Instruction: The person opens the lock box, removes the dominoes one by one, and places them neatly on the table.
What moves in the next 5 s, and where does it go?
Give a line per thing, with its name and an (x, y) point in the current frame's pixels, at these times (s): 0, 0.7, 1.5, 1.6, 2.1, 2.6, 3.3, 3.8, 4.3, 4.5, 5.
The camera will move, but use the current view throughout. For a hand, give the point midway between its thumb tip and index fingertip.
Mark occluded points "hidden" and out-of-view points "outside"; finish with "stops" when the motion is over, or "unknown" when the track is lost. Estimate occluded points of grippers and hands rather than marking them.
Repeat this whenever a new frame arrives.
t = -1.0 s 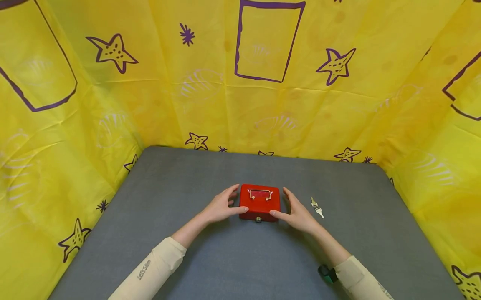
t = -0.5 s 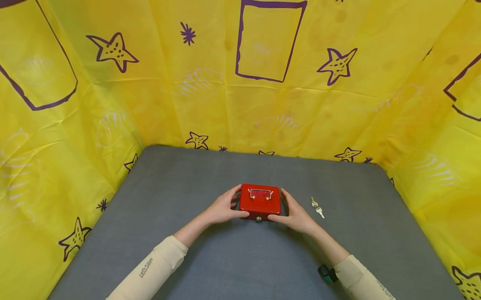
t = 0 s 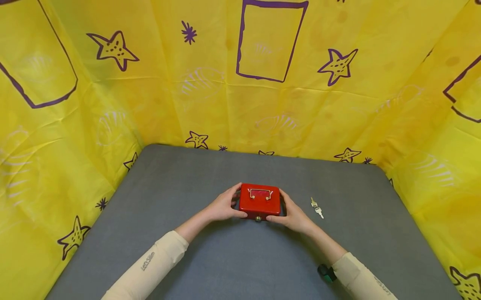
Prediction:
left hand: (242, 199) (242, 199) (242, 199) (242, 199) (242, 198) (242, 197) (242, 191) stops
right hand: (271, 204) (270, 204) (270, 204) (270, 204) (270, 203) (271, 202) (272, 196) (273, 193) (273, 193) (274, 193) (292, 194)

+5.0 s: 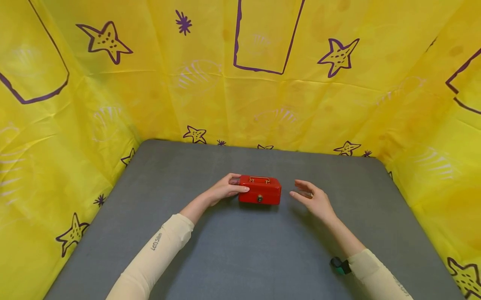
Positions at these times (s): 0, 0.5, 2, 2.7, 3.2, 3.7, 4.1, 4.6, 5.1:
pair of silver keys on a ring: (316, 201) (316, 201) (313, 197) (310, 198) (305, 192) (292, 193) (275, 201) (264, 206) (263, 205)
right hand: (291, 188) (313, 190) (313, 200) (311, 197) (304, 193) (292, 194) (276, 202) (265, 209) (264, 210)

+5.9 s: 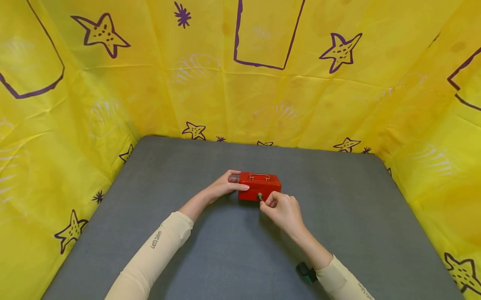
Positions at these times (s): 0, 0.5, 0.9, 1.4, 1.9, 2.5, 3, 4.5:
right hand: (262, 207) (258, 205) (258, 205) (259, 205) (259, 204) (257, 203) (257, 202) (278, 192)

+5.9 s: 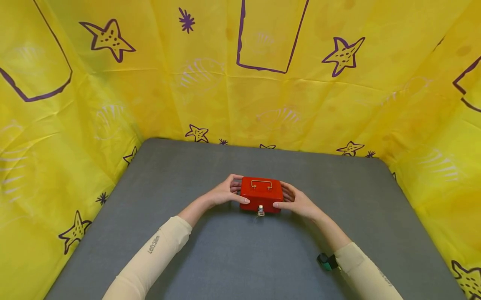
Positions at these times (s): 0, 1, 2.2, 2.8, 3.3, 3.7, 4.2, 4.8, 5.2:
pair of silver keys on a ring: (260, 212) (258, 223) stops
left hand: (243, 188) (242, 197) (243, 199) stops
right hand: (275, 193) (273, 201) (272, 199) (272, 201) (272, 199) (273, 196) (275, 187) (276, 178) (276, 173)

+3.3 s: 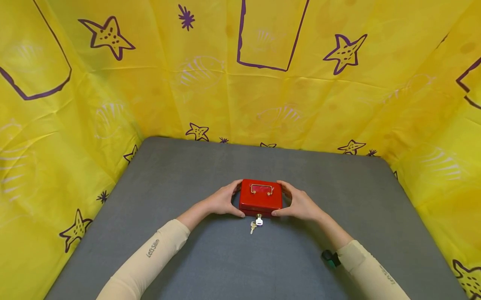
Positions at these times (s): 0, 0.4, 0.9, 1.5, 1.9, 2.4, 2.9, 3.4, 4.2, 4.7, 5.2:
right hand: (272, 198) (273, 195) (275, 186) (276, 177) (277, 172) (278, 170) (278, 170) (279, 170) (284, 181) (265, 193) (255, 197)

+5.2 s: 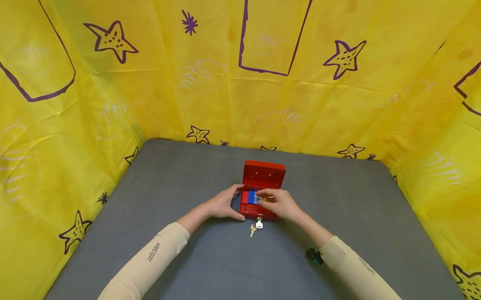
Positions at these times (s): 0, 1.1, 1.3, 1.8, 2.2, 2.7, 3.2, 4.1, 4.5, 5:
red domino: (245, 197) (245, 197) (245, 197) (245, 200) (244, 200) (245, 200) (247, 199) (272, 193) (286, 193) (292, 196)
right hand: (255, 200) (242, 205) (243, 207) (242, 204) (241, 203) (241, 203) (244, 200) (272, 194) (285, 193) (290, 197)

